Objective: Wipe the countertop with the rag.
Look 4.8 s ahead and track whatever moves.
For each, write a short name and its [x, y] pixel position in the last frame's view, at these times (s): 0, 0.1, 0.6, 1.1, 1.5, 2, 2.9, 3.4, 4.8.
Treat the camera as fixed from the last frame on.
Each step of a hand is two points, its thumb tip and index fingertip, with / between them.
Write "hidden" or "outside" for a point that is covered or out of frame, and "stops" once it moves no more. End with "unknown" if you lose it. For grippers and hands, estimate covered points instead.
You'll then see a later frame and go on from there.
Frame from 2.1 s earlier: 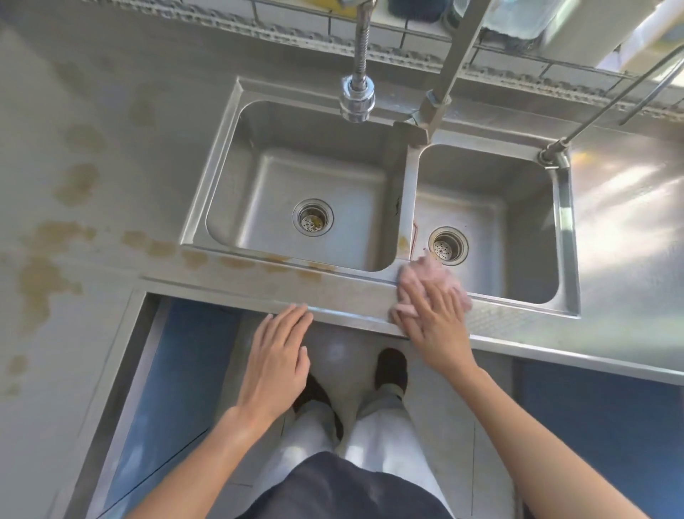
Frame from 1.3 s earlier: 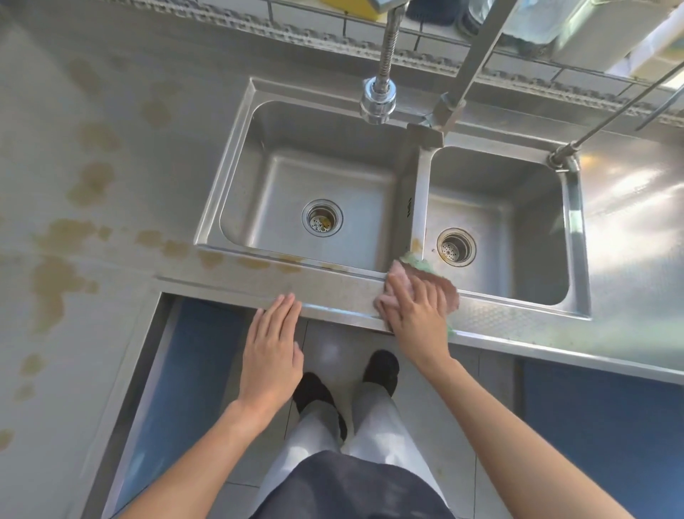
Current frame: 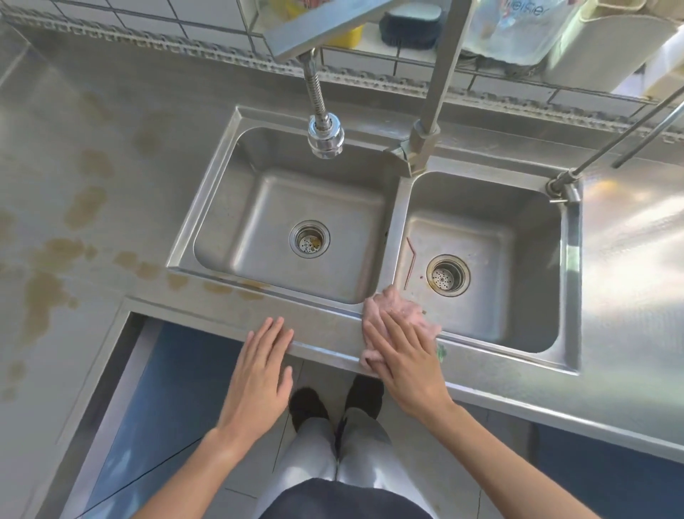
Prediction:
pink rag: [398, 327] [380, 318] [368, 318] [238, 291] [297, 306] [245, 298] [180, 285] [155, 272] [196, 147]
left hand: [286, 367]/[286, 327] [264, 369]/[260, 329] [248, 369]/[247, 326] [191, 346]/[188, 311] [159, 342]/[165, 311] [149, 344]/[162, 311] [134, 351]/[130, 311] [131, 340]/[132, 314] [169, 232]/[165, 215]
right hand: [370, 354]/[370, 327] [348, 347]/[350, 321] [336, 342]/[348, 296] [205, 315]/[214, 276] [268, 309]/[287, 292] [219, 315]/[230, 288] [162, 322]/[155, 290] [150, 313]/[135, 291] [176, 160]/[184, 138]

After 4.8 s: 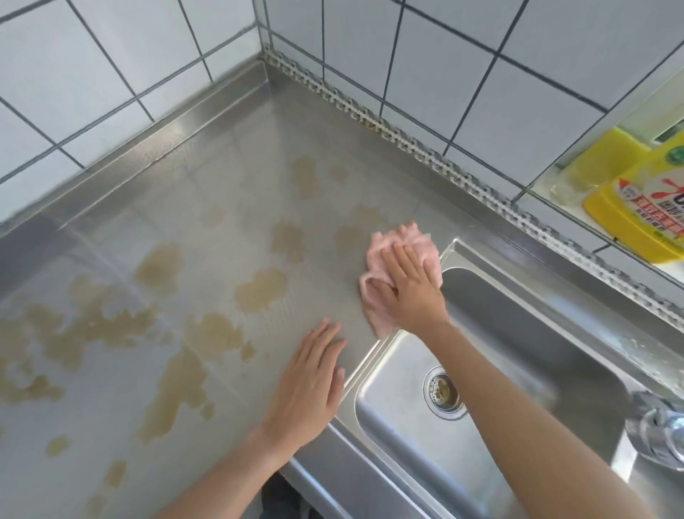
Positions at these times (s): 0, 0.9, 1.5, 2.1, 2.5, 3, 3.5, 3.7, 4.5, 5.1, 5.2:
pink rag: [400, 273] [350, 224] [357, 231] [315, 263] [335, 271] [325, 309] [273, 325] [308, 276] [262, 303] [318, 279] [296, 290]
left hand: [338, 366]/[339, 339] [355, 340]/[355, 308] [355, 340]/[354, 310] [340, 353]/[346, 328] [266, 459]/[266, 423] [264, 462]/[263, 422] [263, 464]/[264, 425] [262, 465]/[264, 426] [258, 468]/[261, 426] [255, 420]/[261, 390] [249, 393]/[251, 364]
right hand: [375, 281]/[387, 251] [329, 256]/[329, 225] [339, 264]/[339, 234] [299, 301]/[292, 263] [308, 292]/[314, 259] [301, 334]/[305, 296] [264, 370]/[254, 327] [283, 292]/[295, 257] [229, 316]/[251, 281] [282, 294]/[304, 261] [262, 319]/[277, 280]

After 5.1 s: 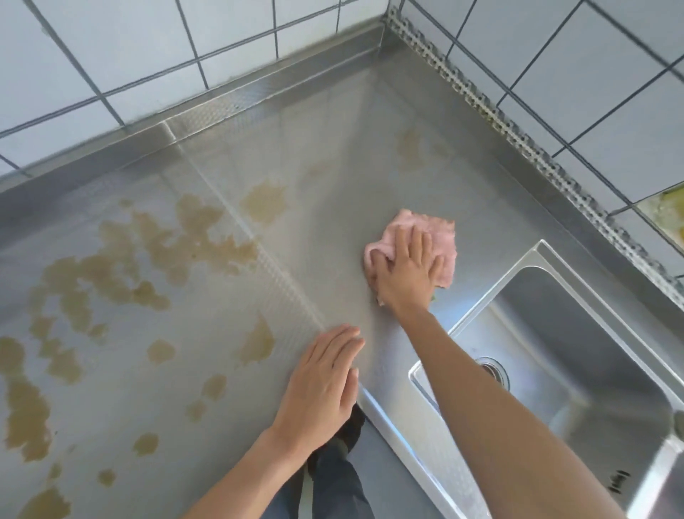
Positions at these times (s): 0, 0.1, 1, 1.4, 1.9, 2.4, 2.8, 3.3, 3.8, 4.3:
pink rag: [414, 248] [395, 254] [451, 193] [375, 127] [433, 122] [395, 167] [365, 158] [379, 214] [408, 308] [270, 359]
left hand: [350, 365]/[358, 338] [344, 340]/[349, 313] [349, 241]/[337, 215] [352, 241]/[338, 217] [356, 241]/[342, 218] [352, 241]/[339, 215] [363, 269]/[359, 247] [358, 351]/[360, 321] [329, 418]/[344, 395] [252, 472]/[269, 434]
right hand: [377, 255]/[400, 229] [359, 274]/[374, 242] [432, 217]/[429, 189] [347, 140]/[353, 113] [410, 125]/[417, 106] [393, 197]/[376, 169] [339, 170]/[346, 140] [365, 243]/[359, 214] [388, 345]/[386, 301] [258, 411]/[246, 368]

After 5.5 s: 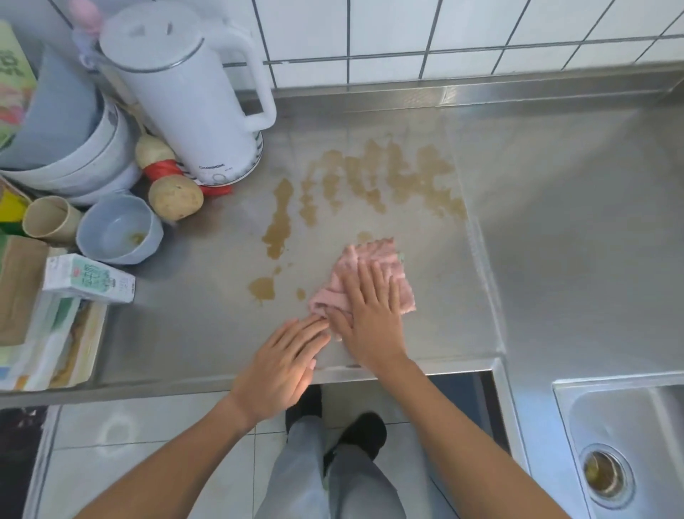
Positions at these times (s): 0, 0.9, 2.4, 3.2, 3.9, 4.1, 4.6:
pink rag: [366, 280] [335, 312] [314, 271] [336, 230] [392, 191] [320, 161] [358, 162]
left hand: [311, 357]/[325, 333] [254, 358]/[255, 351] [194, 310]/[205, 287] [190, 290]/[192, 268] [248, 237]/[235, 221] stops
right hand: [334, 304]/[354, 265] [323, 340]/[330, 301] [297, 293]/[313, 258] [310, 240]/[333, 215] [367, 195]/[390, 176] [294, 171]/[308, 148] [335, 177]/[343, 156]

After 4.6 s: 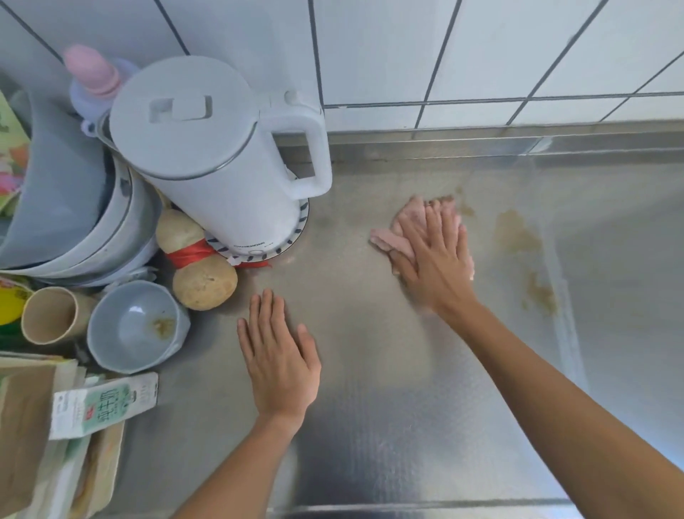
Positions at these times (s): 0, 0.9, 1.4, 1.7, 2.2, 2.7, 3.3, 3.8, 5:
pink rag: [424, 232] [505, 302] [570, 274] [465, 207] [517, 189] [584, 309] [408, 369] [350, 246] outside
left hand: [293, 327]/[273, 300] [396, 336]/[393, 300] [420, 328]/[425, 285] [414, 330]/[420, 287] [417, 327]/[423, 286] [405, 329]/[412, 294] [273, 387]/[276, 349] [273, 387]/[278, 349] [196, 462]/[203, 412]
right hand: [396, 252]/[403, 219] [470, 309]/[485, 276] [542, 279]/[562, 253] [439, 221]/[453, 190] [485, 191]/[505, 169] [553, 321]/[571, 291] [391, 405]/[389, 359] [318, 262]/[333, 230] outside

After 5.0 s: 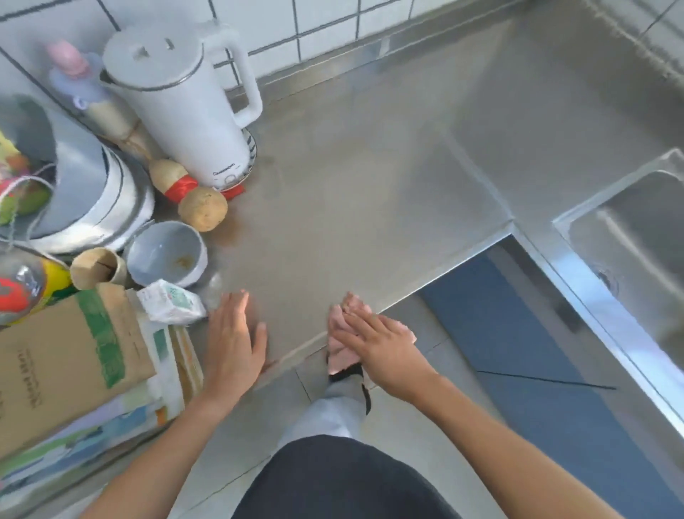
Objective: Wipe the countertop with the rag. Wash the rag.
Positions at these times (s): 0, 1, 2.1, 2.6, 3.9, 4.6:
pink rag: [358, 334] outside outside outside outside outside
left hand: [259, 326]/[246, 300] [497, 455]/[517, 470] [659, 277]/outside outside outside outside
right hand: [368, 356]/[336, 335] outside outside outside outside outside

